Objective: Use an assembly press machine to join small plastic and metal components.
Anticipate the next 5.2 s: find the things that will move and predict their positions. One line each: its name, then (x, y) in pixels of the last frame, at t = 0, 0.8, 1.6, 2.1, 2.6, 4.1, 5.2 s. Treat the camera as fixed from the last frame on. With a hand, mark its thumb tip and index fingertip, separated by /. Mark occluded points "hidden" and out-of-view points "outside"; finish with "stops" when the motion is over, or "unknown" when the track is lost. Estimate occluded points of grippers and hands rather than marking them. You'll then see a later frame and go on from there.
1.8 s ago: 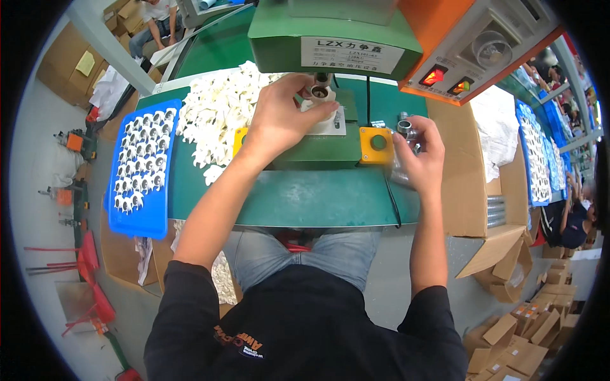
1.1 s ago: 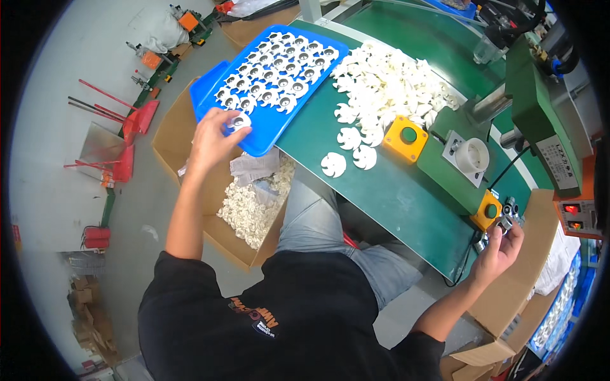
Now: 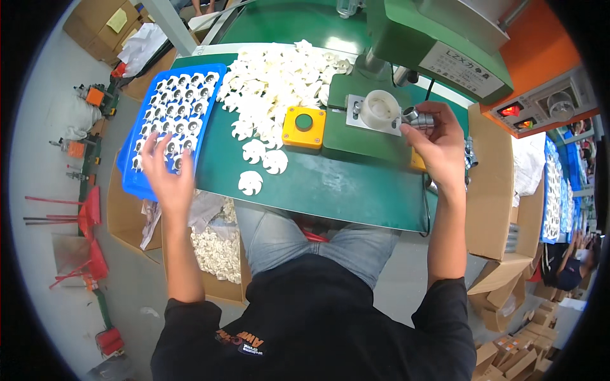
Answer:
stack of metal rings: (417, 119) (372, 199) (369, 195) stops
left hand: (183, 152)/(170, 136) (395, 97)/(385, 78) (304, 80)/(304, 64) (302, 66)/(303, 60) (373, 90)/(372, 80) (314, 141)/(322, 124) (346, 104)/(344, 86)
right hand: (402, 127)/(413, 108) (359, 210)/(375, 196) (390, 192)/(403, 171) (405, 189)/(417, 172) (405, 192)/(416, 176) (410, 168)/(428, 151) (365, 202)/(376, 188)

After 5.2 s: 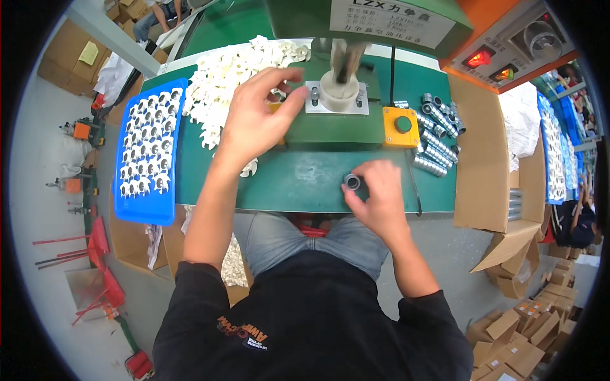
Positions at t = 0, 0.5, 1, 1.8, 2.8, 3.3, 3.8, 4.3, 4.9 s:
white plastic impeller: (339, 86) (339, 67) (139, 129) (151, 190) stops
white plastic impeller: (225, 190) (225, 190) (225, 190) (225, 190) (225, 190) (225, 190) (264, 137) (341, 85) (334, 83)
stack of metal rings: (353, 181) (381, 93) (362, 58) (354, 143) (323, 189) stops
left hand: (303, 94)/(299, 75) (347, 77)/(328, 52) (145, 135)/(132, 128) (169, 195)/(158, 186) (167, 196)/(158, 186) (198, 193)/(187, 177) (264, 151)/(256, 145) (340, 105)/(342, 95) (273, 138)/(272, 123)
right hand: (348, 191)/(356, 175) (367, 104)/(385, 90) (346, 65)/(357, 49) (354, 149)/(363, 134) (333, 196)/(332, 175) (336, 198)/(337, 170) (354, 195)/(360, 173) (367, 203)/(379, 183) (391, 141)/(404, 124)

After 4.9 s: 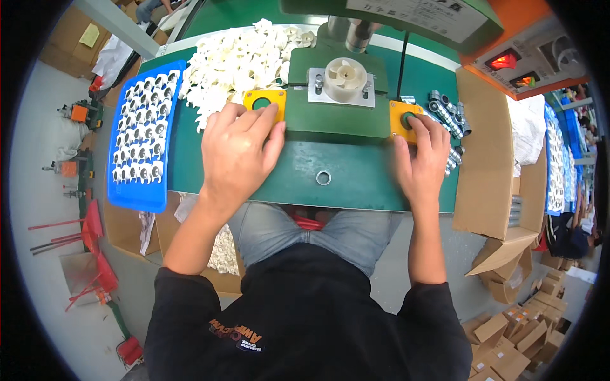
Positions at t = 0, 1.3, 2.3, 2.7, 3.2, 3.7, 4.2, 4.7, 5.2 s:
white plastic impeller: (344, 74) (344, 74) (120, 182) (120, 184) (115, 187) stops
white plastic impeller: (219, 144) (219, 144) (219, 144) (219, 144) (222, 142) (303, 82) (345, 77) stops
stack of metal rings: (323, 178) (382, 153) (371, 46) (382, 85) (323, 175) stops
left hand: (272, 126)/(272, 109) (374, 68)/(350, 37) (130, 184)/(116, 184) (130, 187)/(118, 190) (225, 155)/(220, 134) (293, 95)/(286, 73) (336, 108)/(335, 72) (244, 162)/(237, 135) (270, 138)/(267, 103)
right hand: (396, 137)/(411, 120) (370, 159)/(389, 148) (362, 55)/(384, 49) (383, 90)/(393, 75) (330, 187)/(328, 163) (357, 184)/(362, 167) (383, 168)/(395, 145) (398, 140)/(413, 118) (394, 145)/(413, 119)

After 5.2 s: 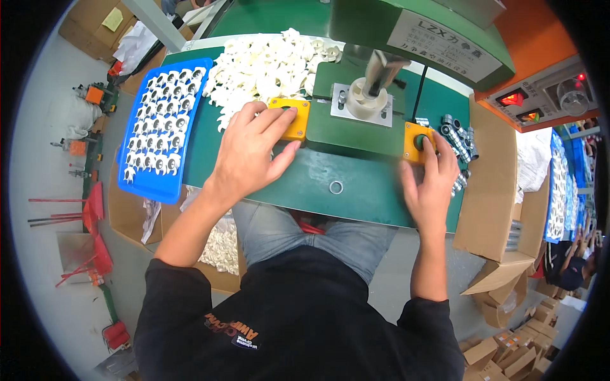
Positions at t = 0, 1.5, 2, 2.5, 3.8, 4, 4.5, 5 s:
white plastic impeller: (367, 95) (161, 120) (129, 178) (139, 183) (138, 176) stops
white plastic impeller: (261, 155) (261, 155) (261, 155) (261, 155) (363, 93) (366, 94) stops
stack of metal rings: (335, 188) (392, 66) hidden hidden hidden hidden hidden hidden
left hand: (290, 144)/(291, 110) (170, 126)/(156, 114) (133, 184)/(123, 180) (148, 180)/(137, 179) (370, 101)/(368, 81) (372, 106)/(370, 85) (350, 120)/(354, 83) (295, 133)/(293, 111)
right hand: (405, 163)/(426, 139) (378, 77)/(400, 71) (449, 108)/(412, 70) (459, 128)/(434, 101) (410, 206)/(423, 170) (422, 207)/(431, 177) (422, 176)/(437, 151) (409, 158)/(425, 140)

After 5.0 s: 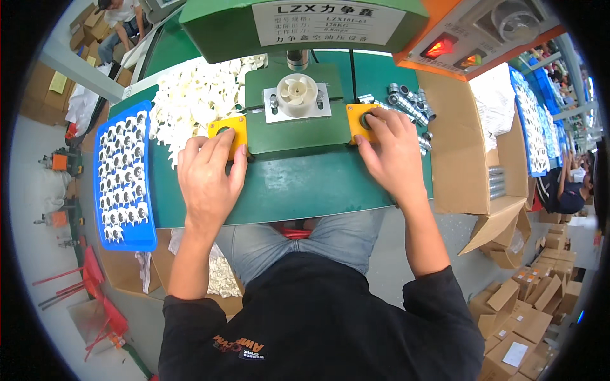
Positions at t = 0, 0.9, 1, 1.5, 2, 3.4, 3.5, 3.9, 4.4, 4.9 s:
white plastic impeller: (296, 90) (296, 90) (296, 90) (297, 58) (191, 130) (125, 235) stops
stack of metal rings: hidden hidden hidden (373, 81) (377, 73) (328, 154) (328, 158) (327, 185) (316, 184) (314, 185)
left hand: (240, 151)/(231, 132) (244, 129)/(237, 112) (263, 123)/(255, 99) (320, 64)/(294, 40) (210, 129)/(188, 112) (322, 170)/(310, 136) (318, 172)/(309, 139) (293, 81)/(274, 59) (244, 62)/(238, 46) (198, 103)/(188, 93)
right hand: (361, 140)/(372, 117) (381, 100)/(361, 90) (377, 99)/(360, 88) (371, 90)/(375, 77) (376, 79)/(379, 70) (336, 164)/(336, 143) (333, 168)/(334, 146) (330, 194)/(329, 176) (317, 193)/(315, 170) (330, 198)/(331, 172)

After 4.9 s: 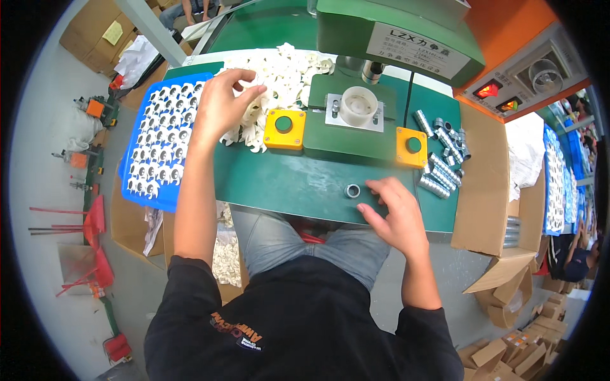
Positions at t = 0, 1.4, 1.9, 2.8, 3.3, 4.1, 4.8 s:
white plastic impeller: hidden (358, 103) (358, 102) (358, 102) (358, 102) (214, 121) (166, 192)
stack of metal rings: (353, 191) (353, 191) (353, 191) (353, 191) (381, 174) (392, 81) (344, 160)
left hand: (263, 89)/(254, 78) (367, 108)/(364, 97) (318, 122)/(313, 107) (297, 137)/(291, 117) (365, 106)/(347, 74) (227, 131)/(204, 113) (175, 197)/(160, 191)
right hand: (362, 208)/(369, 185) (382, 194)/(395, 158) (403, 175)/(420, 152) (363, 201)/(383, 176) (372, 182)/(386, 173) (377, 79)/(392, 70) (349, 168)/(357, 153)

